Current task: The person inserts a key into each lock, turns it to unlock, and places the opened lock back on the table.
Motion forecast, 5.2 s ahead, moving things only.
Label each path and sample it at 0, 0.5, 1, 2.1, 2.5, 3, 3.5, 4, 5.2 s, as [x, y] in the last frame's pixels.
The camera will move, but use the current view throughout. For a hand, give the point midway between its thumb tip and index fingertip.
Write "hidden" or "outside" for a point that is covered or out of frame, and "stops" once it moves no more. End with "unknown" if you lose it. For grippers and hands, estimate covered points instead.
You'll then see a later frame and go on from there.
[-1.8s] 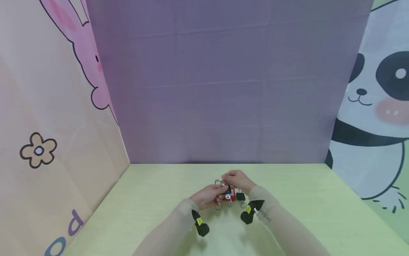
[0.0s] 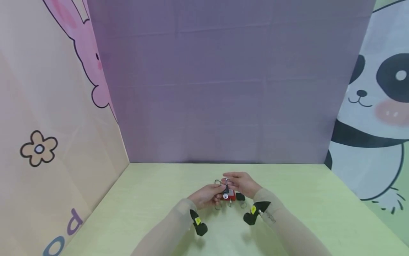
small black padlock with key: [226, 191] [226, 191] [227, 190] [224, 190] [224, 190] [212, 184] [205, 188] [205, 193] hidden
left hand: [227, 188] [228, 188] [228, 188] [226, 187] [226, 188] [214, 184] [206, 190] [206, 193] unknown
right hand: [228, 176] [229, 175] [230, 175] [259, 183] [257, 186] stops

